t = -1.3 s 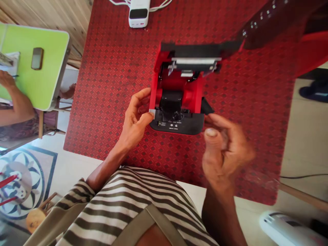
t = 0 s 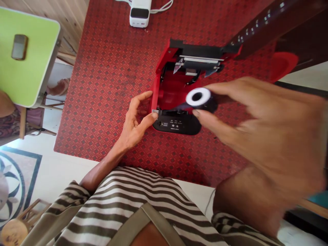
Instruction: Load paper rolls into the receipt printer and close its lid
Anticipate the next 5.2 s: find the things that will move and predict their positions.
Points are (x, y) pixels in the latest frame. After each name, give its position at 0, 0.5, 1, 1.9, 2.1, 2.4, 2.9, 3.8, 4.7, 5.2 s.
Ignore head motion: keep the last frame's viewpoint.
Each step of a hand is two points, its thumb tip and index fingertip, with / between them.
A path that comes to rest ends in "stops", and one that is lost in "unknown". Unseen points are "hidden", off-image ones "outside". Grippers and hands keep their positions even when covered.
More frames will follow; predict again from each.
black and red receipt printer: (180, 92) (179, 92) (179, 92) (180, 92) (180, 93) (180, 84) stops
black-wrapped paper roll with narrow tail: (201, 100) (230, 140) (209, 139) (193, 161) stops
black-wrapped paper roll with wide tail: (205, 110) (205, 110) (205, 110) (199, 110) (220, 106) (272, 117) (201, 134) (167, 132) (188, 142) (195, 129)
left hand: (155, 115)/(151, 94) (153, 114)/(149, 92) (152, 112)/(150, 92) (151, 108)/(149, 92) (151, 108)/(147, 93) (155, 122)/(150, 83) (204, 146)/(204, 120) (170, 145)/(170, 115) (190, 170)/(196, 132) (196, 160)/(198, 120)
right hand: (194, 107)/(192, 95) (203, 141)/(212, 130) (190, 143)/(194, 127) (190, 118)/(190, 114) (205, 115)/(209, 108) (256, 131)/(239, 119) (192, 163)/(187, 138) unknown

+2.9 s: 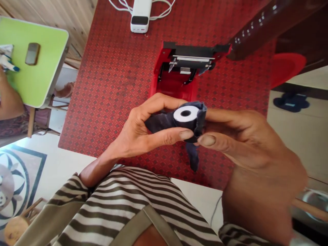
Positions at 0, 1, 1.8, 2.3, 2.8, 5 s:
black-wrapped paper roll with wide tail: (187, 121) (163, 122) (178, 128) (185, 118) (181, 116) (186, 129)
left hand: (195, 137)/(196, 113) (162, 135)/(165, 110) (181, 160)/(186, 123) (187, 150)/(189, 113) (178, 154)/(178, 110) (183, 153)/(179, 115)

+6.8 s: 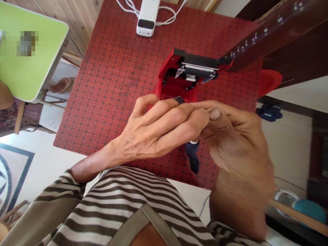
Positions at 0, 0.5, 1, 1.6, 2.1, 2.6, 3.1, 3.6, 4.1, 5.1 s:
black and red receipt printer: (180, 82) (180, 82) (180, 82) (180, 82) (180, 82) (180, 82) (180, 82) (180, 82) (180, 82) (194, 101)
black-wrapped paper roll with wide tail: (179, 101) (192, 113) (178, 105) (176, 105) (174, 105) (172, 104) (174, 103) (176, 104) (178, 105) hidden
left hand: (186, 126)/(200, 116) (179, 146)/(206, 145) (142, 122)/(146, 111) (144, 118)/(151, 115) (144, 118)/(151, 118) (151, 112)/(159, 112) (167, 104)/(172, 98) (171, 108)/(173, 104) (175, 114)/(170, 119) (176, 120)/(170, 124)
right hand: (201, 107)/(182, 109) (187, 126)/(190, 118) (178, 106)/(169, 103) (172, 104)/(166, 103) (170, 104)/(167, 106) (176, 97)/(167, 106) (178, 107)/(167, 108) (182, 106)/(170, 116) unknown

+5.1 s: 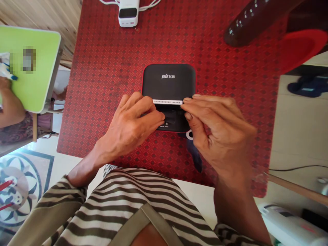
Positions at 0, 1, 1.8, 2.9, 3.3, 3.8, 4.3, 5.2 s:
black and red receipt printer: (169, 97) (169, 98) (169, 98) (169, 86) (168, 86) (170, 85) (170, 88) (163, 91)
black-wrapped paper roll with wide tail: hidden hidden hidden (160, 97) (162, 98) (160, 98) (224, 104) (195, 95)
left hand: (162, 118)/(159, 122) (146, 104)/(144, 86) (146, 112)/(142, 90) (147, 115)/(144, 93) (148, 115)/(144, 94) (147, 114)/(144, 94) (145, 112)/(141, 93) (141, 111)/(137, 89)
right hand: (186, 114)/(171, 108) (194, 116)/(185, 107) (198, 122)/(190, 120) (165, 97)/(162, 102) (164, 99)/(159, 101) (173, 101)/(166, 94) (218, 105)/(223, 100) (185, 94)/(182, 96)

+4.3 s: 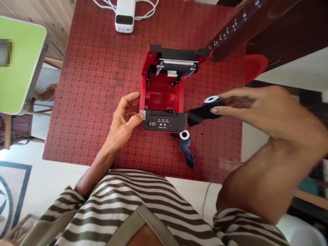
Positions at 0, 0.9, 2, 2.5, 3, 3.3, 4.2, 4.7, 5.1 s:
black-wrapped paper roll with narrow tail: (184, 137) (184, 137) (202, 133) (165, 98) (162, 99) (161, 99) (159, 101) stops
black-wrapped paper roll with wide tail: (212, 107) (188, 99) (195, 100) stops
left hand: (145, 114)/(139, 95) (140, 113)/(135, 92) (144, 114)/(137, 93) (146, 115)/(140, 95) (145, 117)/(141, 96) (145, 117)/(141, 96) (154, 119)/(149, 94) (154, 113)/(163, 116) (153, 121)/(162, 123)
right hand: (206, 109)/(208, 105) (177, 99)/(173, 100) (193, 137)/(192, 128) (167, 101)/(157, 102) (163, 99)/(158, 102) (162, 100)/(157, 102) (164, 105)/(156, 113) (173, 115)/(163, 124) (194, 94)/(190, 72)

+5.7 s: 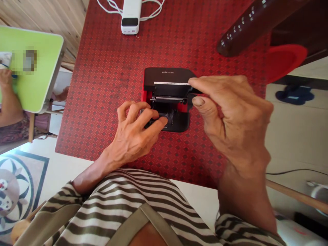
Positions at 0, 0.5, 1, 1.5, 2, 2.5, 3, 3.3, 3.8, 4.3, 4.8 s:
black and red receipt printer: (166, 98) (167, 98) (166, 99) (166, 99) (166, 101) (166, 100) (166, 100) (167, 92) stops
black-wrapped paper roll with narrow tail: (163, 109) hidden hidden hidden hidden hidden (164, 107) (164, 107) (162, 95) (165, 97) (230, 107)
left hand: (152, 123)/(167, 120) (154, 122)/(176, 117) (151, 123)/(177, 115) (149, 107)/(144, 86) (144, 108)/(143, 90) (146, 115)/(143, 94) (145, 111)/(142, 95) (145, 112)/(141, 95) (146, 117)/(143, 97) stops
right hand: (195, 96)/(176, 86) (193, 99)/(172, 96) (182, 115)/(169, 106) (183, 114)/(170, 106) (191, 121)/(186, 105) (186, 132)/(188, 119) (183, 132)/(187, 119) (197, 123)/(194, 109) (161, 96)/(158, 99) (161, 98)/(158, 99) (207, 113)/(206, 103)

